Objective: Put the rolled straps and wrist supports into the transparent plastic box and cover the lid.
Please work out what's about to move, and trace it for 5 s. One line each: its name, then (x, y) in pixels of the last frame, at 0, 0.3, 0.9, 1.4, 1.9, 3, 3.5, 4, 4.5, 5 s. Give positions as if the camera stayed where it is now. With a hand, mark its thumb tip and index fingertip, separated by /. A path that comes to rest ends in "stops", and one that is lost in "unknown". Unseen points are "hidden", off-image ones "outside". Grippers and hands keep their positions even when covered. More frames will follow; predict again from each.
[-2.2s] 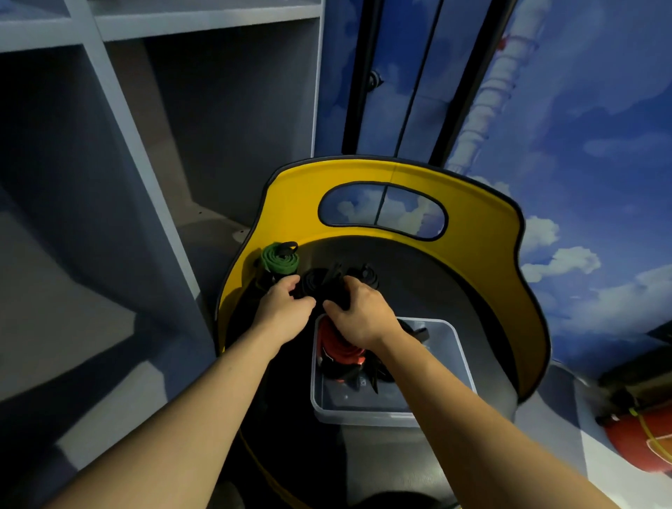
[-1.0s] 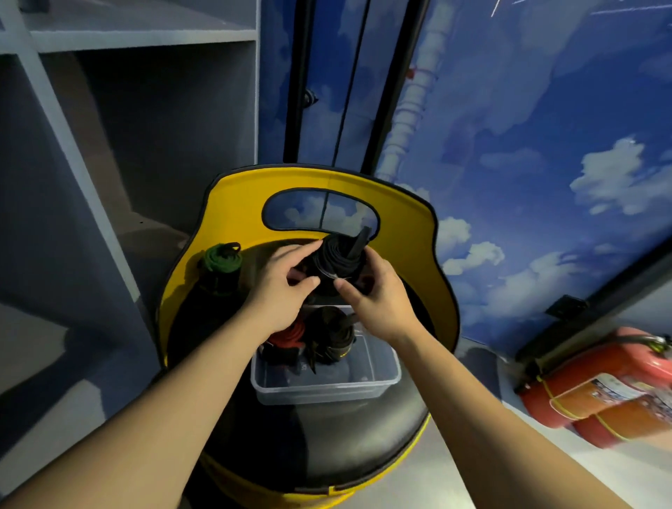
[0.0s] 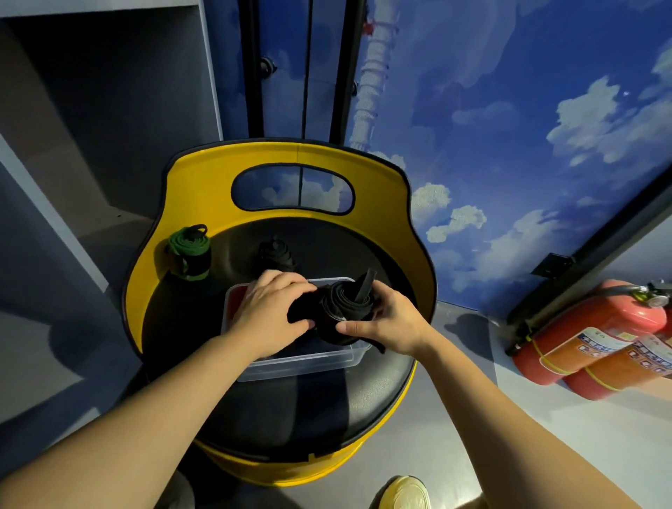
large black rolled strap: (345, 309) (349, 308) (342, 319) (342, 324) (339, 325) hidden (342, 320) stops
green rolled strap: (189, 253) (189, 253) (189, 253) (189, 253) (189, 253) (189, 253) (192, 252) (197, 248) (214, 226) (280, 262)
left hand: (314, 319)/(315, 283) (315, 318)/(319, 283) (309, 318)/(318, 288) (312, 319)/(318, 288) (310, 318)/(318, 289) (270, 303)/(256, 270) (199, 272)/(171, 249) (178, 259)/(178, 237) (167, 231)/(175, 206) (246, 281)/(239, 254)
right hand: (337, 329)/(347, 291) (344, 333)/(352, 292) (339, 348)/(345, 310) (341, 330)/(345, 311) (328, 328)/(334, 304) (301, 304)/(303, 281) (219, 277)/(230, 248) (188, 263)/(201, 245) (192, 245)/(212, 219) (236, 294)/(271, 251)

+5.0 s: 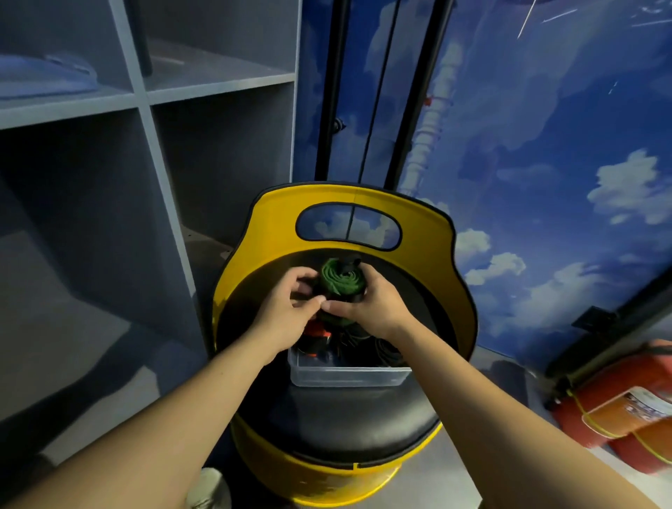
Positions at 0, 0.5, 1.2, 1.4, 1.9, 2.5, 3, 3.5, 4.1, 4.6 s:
green rolled strap: (341, 285) (353, 314) (337, 339) (335, 339) (337, 344) (334, 334) (332, 335) (329, 345) (328, 350) (328, 351)
left hand: (321, 297)/(319, 274) (308, 328)/(314, 318) (300, 336)/(315, 325) (305, 351)/(315, 325) (314, 360)/(316, 319) (329, 351)/(321, 324) (320, 358)/(316, 318) (316, 357)/(319, 317) (320, 337)/(320, 323) (318, 335)/(317, 332)
right hand: (318, 305)/(341, 274) (345, 337)/(356, 307) (337, 361)/(343, 323) (334, 357)/(343, 323) (342, 362)/(342, 324) (331, 351)/(340, 310) (337, 360)/(341, 308) (351, 363)/(335, 326) (342, 339)/(339, 332) (342, 340)/(346, 336)

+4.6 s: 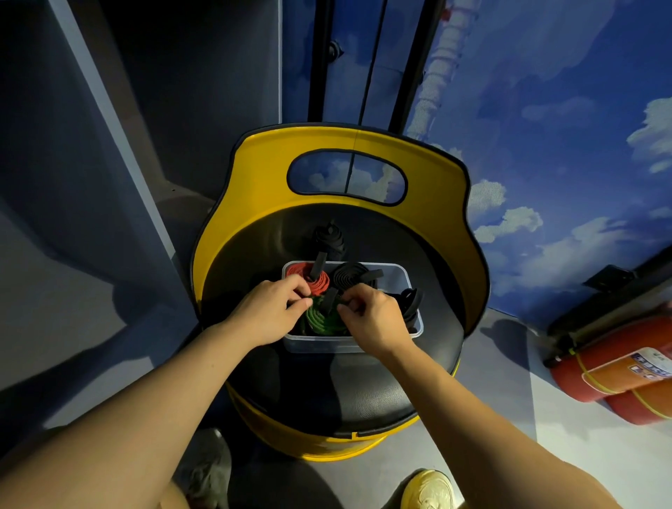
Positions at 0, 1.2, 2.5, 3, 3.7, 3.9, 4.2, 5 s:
green rolled strap: (324, 317) (324, 319) (340, 317) stops
small black rolled strap: (329, 239) (329, 239) (329, 237) (373, 216) (406, 261) (405, 260) (403, 263) (393, 272)
left hand: (312, 301)/(311, 298) (314, 307)/(318, 294) (317, 240)/(313, 225) (343, 229)/(352, 199) (370, 280)/(371, 264) (376, 283)/(371, 262) (377, 287)/(371, 263) (373, 288)/(370, 267)
right hand: (339, 307)/(344, 302) (337, 310)/(336, 300) (333, 243)/(337, 229) (359, 229)/(381, 202) (391, 266)/(421, 239) (392, 262)/(414, 239) (394, 264)/(411, 248) (378, 282)/(405, 263)

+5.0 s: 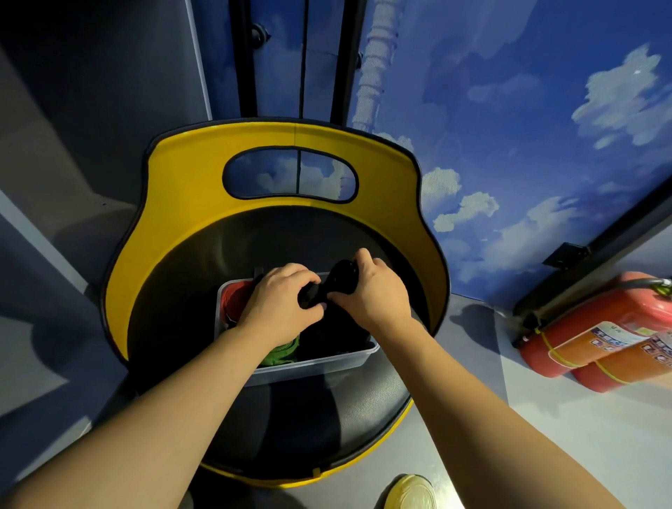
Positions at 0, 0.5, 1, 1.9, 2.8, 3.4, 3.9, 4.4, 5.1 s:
small black rolled strap: (343, 281) (341, 289) (332, 291) stops
left hand: (324, 303)/(318, 278) (323, 303)/(319, 277) (319, 302)/(318, 269) (283, 307)/(257, 268) (302, 312)/(295, 270) (302, 310)/(300, 274) (296, 318)/(285, 270) (244, 336)/(235, 286) unknown
right hand: (328, 295)/(356, 271) (341, 287)/(345, 271) (336, 295)/(338, 285) (319, 304)/(330, 267) (307, 313)/(310, 275) (307, 312)/(308, 275) (310, 314)/(314, 274) (284, 331)/(287, 275) unknown

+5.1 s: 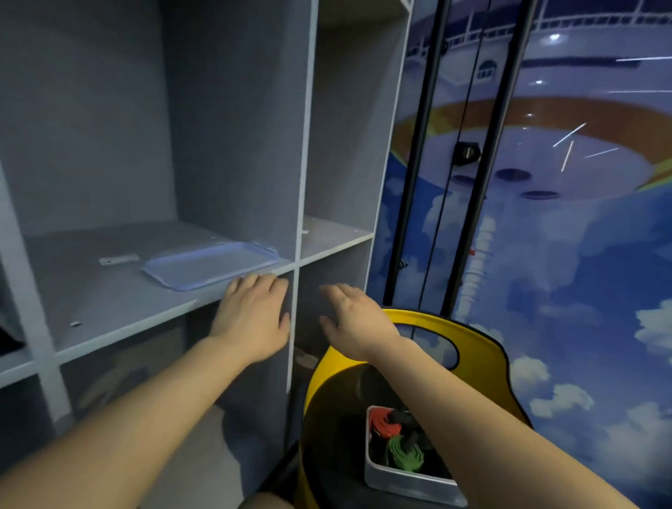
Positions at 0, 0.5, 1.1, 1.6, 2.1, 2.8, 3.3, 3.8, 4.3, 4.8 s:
clear plastic lid with blue rim: (210, 264) (214, 265) (228, 269) (341, 275) (417, 374) (423, 421) (416, 424) (416, 439) (414, 452) (409, 455)
left hand: (292, 309)/(287, 279) (232, 277)/(216, 247) (216, 276)/(226, 272) (336, 256)/(357, 244) (415, 336)/(424, 324) (381, 395)/(384, 394) (377, 390)/(376, 397) (374, 405)/(371, 407) (373, 416)/(367, 418) (371, 417)/(361, 402)
right hand: (323, 312)/(323, 282) (255, 274)/(249, 238) (266, 271)/(253, 270) (379, 265)/(381, 258) (483, 356)/(485, 354) (477, 405)/(475, 409) (461, 406)/(465, 405) (460, 423)/(463, 422) (462, 427)/(466, 423) (465, 433)/(468, 421)

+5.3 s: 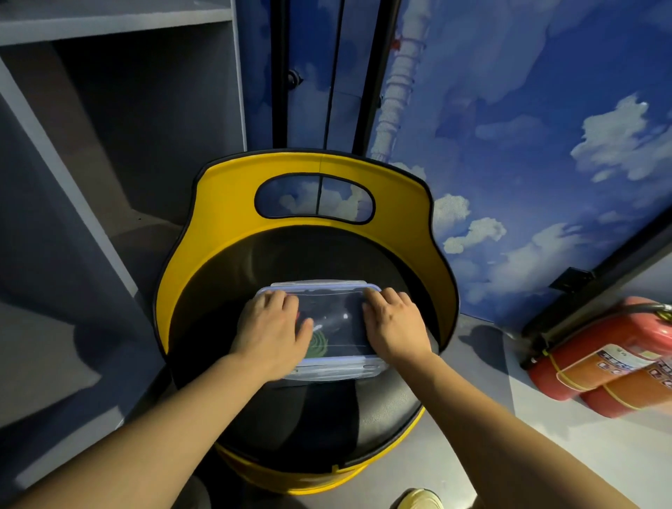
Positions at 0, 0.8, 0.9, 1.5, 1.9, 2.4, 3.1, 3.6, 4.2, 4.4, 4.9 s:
left hand: (308, 316)/(290, 303) (332, 331)/(313, 290) (331, 330)/(313, 290) (271, 299)/(247, 288) (265, 297)/(272, 293) (262, 309)/(250, 300) (268, 317)/(256, 292) (259, 316)/(249, 300) (256, 311)/(247, 312) (253, 313)/(259, 321) (259, 316)/(249, 315)
right hand: (370, 304)/(370, 297) (341, 315)/(355, 284) (341, 314)/(355, 283) (359, 304)/(369, 284) (368, 302)/(382, 290) (376, 302)/(380, 296) (386, 312)/(389, 302) (391, 313)/(375, 326) (387, 313)/(385, 302) (386, 315)/(384, 303) (380, 307)/(382, 301)

